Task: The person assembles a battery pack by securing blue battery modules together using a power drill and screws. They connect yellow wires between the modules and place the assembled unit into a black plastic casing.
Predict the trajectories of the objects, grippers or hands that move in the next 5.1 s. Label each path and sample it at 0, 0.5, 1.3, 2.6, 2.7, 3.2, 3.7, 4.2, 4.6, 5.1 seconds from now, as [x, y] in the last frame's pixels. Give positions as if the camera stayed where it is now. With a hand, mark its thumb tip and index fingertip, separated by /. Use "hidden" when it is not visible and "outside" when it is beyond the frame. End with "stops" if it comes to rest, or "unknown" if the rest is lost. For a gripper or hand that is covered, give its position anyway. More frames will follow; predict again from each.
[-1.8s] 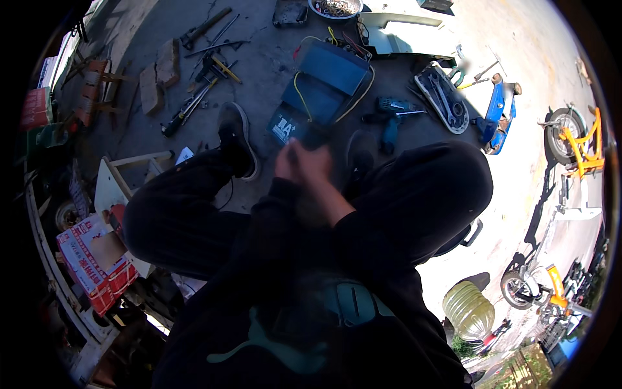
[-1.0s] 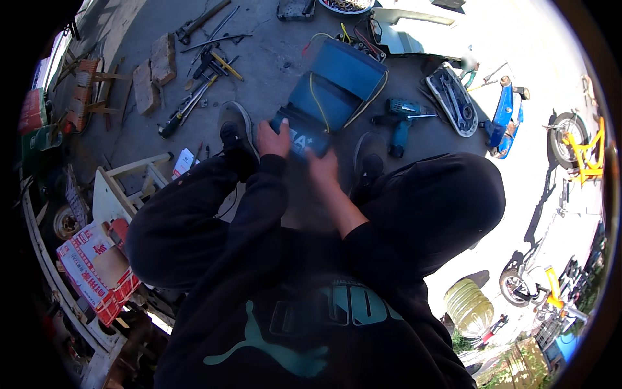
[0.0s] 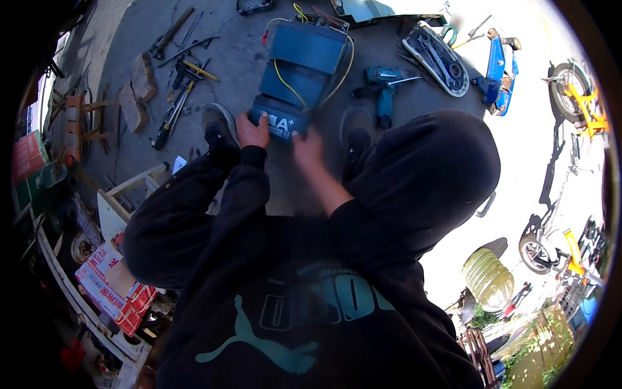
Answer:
blue battery pack: [296, 78] [296, 79] [307, 81] [307, 79] [309, 78] [313, 86] stops
beige cable: [345, 72] [345, 72] [347, 50] [339, 41] [342, 40] [339, 43] [337, 47] [334, 50] [342, 28] [342, 28]
left hand: [265, 113]/[249, 111] [266, 110]/[250, 110] [281, 114]/[277, 122] [316, 65]/[318, 18] [330, 55]/[333, 16] [336, 42]/[335, 41] [333, 47]/[332, 44] [341, 23]/[344, 23] [245, 14]/[246, 11] [273, 66]/[276, 60]
right hand: [293, 132]/[302, 127] [293, 132]/[301, 132] [341, 80]/[339, 82] [339, 69]/[342, 66] [341, 69]/[343, 64] [338, 72]/[339, 65] [334, 79]/[331, 72] [339, 73]/[341, 71] [357, 48]/[364, 48] [281, 19]/[280, 17]

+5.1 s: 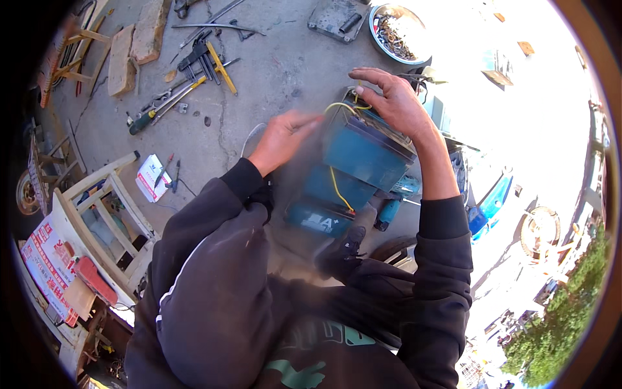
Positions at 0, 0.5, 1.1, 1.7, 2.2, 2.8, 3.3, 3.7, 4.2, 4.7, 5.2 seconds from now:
yellow wire with red connector: [337, 105] [337, 99] [339, 100] [335, 103] [334, 110] [325, 110] [319, 140] [321, 145] [318, 128] [335, 109] [332, 109]
left hand: [314, 125]/[319, 116] [333, 118]/[333, 113] [334, 120]/[335, 113] [336, 114]/[333, 106] [329, 135]/[328, 128] [327, 131]/[324, 123] [321, 156]/[323, 145] [323, 160]/[325, 149] [323, 141]/[325, 135] [327, 133]/[327, 124] [331, 125]/[332, 114]
right hand: [365, 90]/[361, 79] [360, 95]/[371, 89] [371, 174]/[374, 113] [341, 98]/[347, 96] [350, 99]/[360, 96] [336, 102]/[344, 99] [346, 162]/[338, 133] [347, 164]/[335, 142] [339, 127]/[343, 121] [356, 91]/[370, 95] [345, 103]/[354, 97]

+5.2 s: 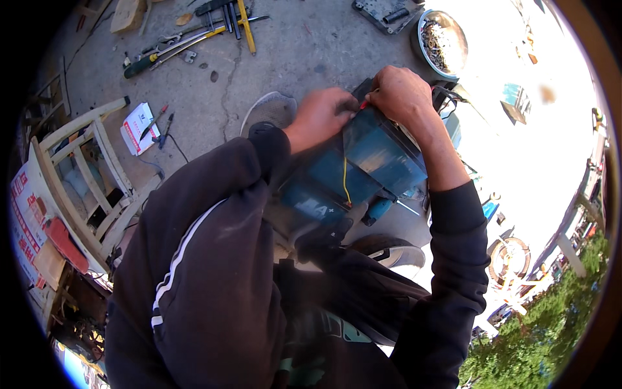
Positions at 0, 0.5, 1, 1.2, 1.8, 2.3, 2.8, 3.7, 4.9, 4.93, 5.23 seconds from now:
plastic battery casing with pale interior: [464, 126] [464, 126] [464, 126] [464, 126] [464, 126] [464, 126] [464, 126] [464, 126] [457, 126] [457, 127] [486, 148]
yellow wire with red connector: [364, 104] [366, 102] [371, 102] [369, 101] [378, 93] [371, 93] [373, 96] [369, 94] [368, 95] [370, 96] [374, 93]
left hand: [349, 115]/[352, 104] [355, 111]/[358, 98] [358, 109]/[361, 97] [363, 106]/[367, 90] [366, 103]/[382, 78] [361, 105]/[380, 77] [370, 105]/[385, 82] [347, 113]/[352, 104] [358, 105]/[371, 96] [360, 106]/[373, 97] [384, 114]/[376, 83]
right hand: [371, 98]/[381, 93] [378, 97]/[383, 90] [376, 99]/[387, 89] [376, 96]/[387, 86] [374, 162]/[416, 117] [378, 176]/[409, 124] [383, 177]/[413, 130] [376, 176]/[410, 127] [450, 147]/[442, 147] [451, 147]/[444, 147] [465, 161]/[462, 156]

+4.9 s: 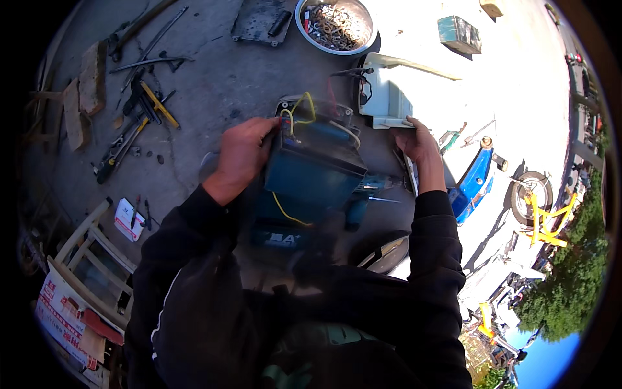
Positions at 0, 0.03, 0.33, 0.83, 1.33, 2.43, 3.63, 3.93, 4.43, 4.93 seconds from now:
plastic battery casing with pale interior: [406, 92] [408, 94] [443, 100] [426, 147] [467, 106] [406, 102] [413, 103] stops
yellow wire with red connector: [287, 115] [289, 115] [284, 116] hidden hidden [275, 124] stops
left hand: [272, 134]/[279, 119] [274, 134]/[281, 119] [285, 136]/[274, 106] [317, 149]/[319, 107] [316, 156]/[309, 105] [311, 164]/[282, 123] [272, 138]/[269, 130] [272, 136]/[268, 125] [269, 126]/[267, 115] [254, 128]/[254, 110]
right hand: [409, 117]/[402, 121] [410, 117]/[403, 120] [426, 126]/[422, 122] [391, 160]/[415, 154] [427, 132]/[442, 130] [406, 125]/[403, 121] [316, 180]/[316, 138] [314, 187]/[316, 138] [361, 124]/[367, 115] [430, 188]/[431, 184]

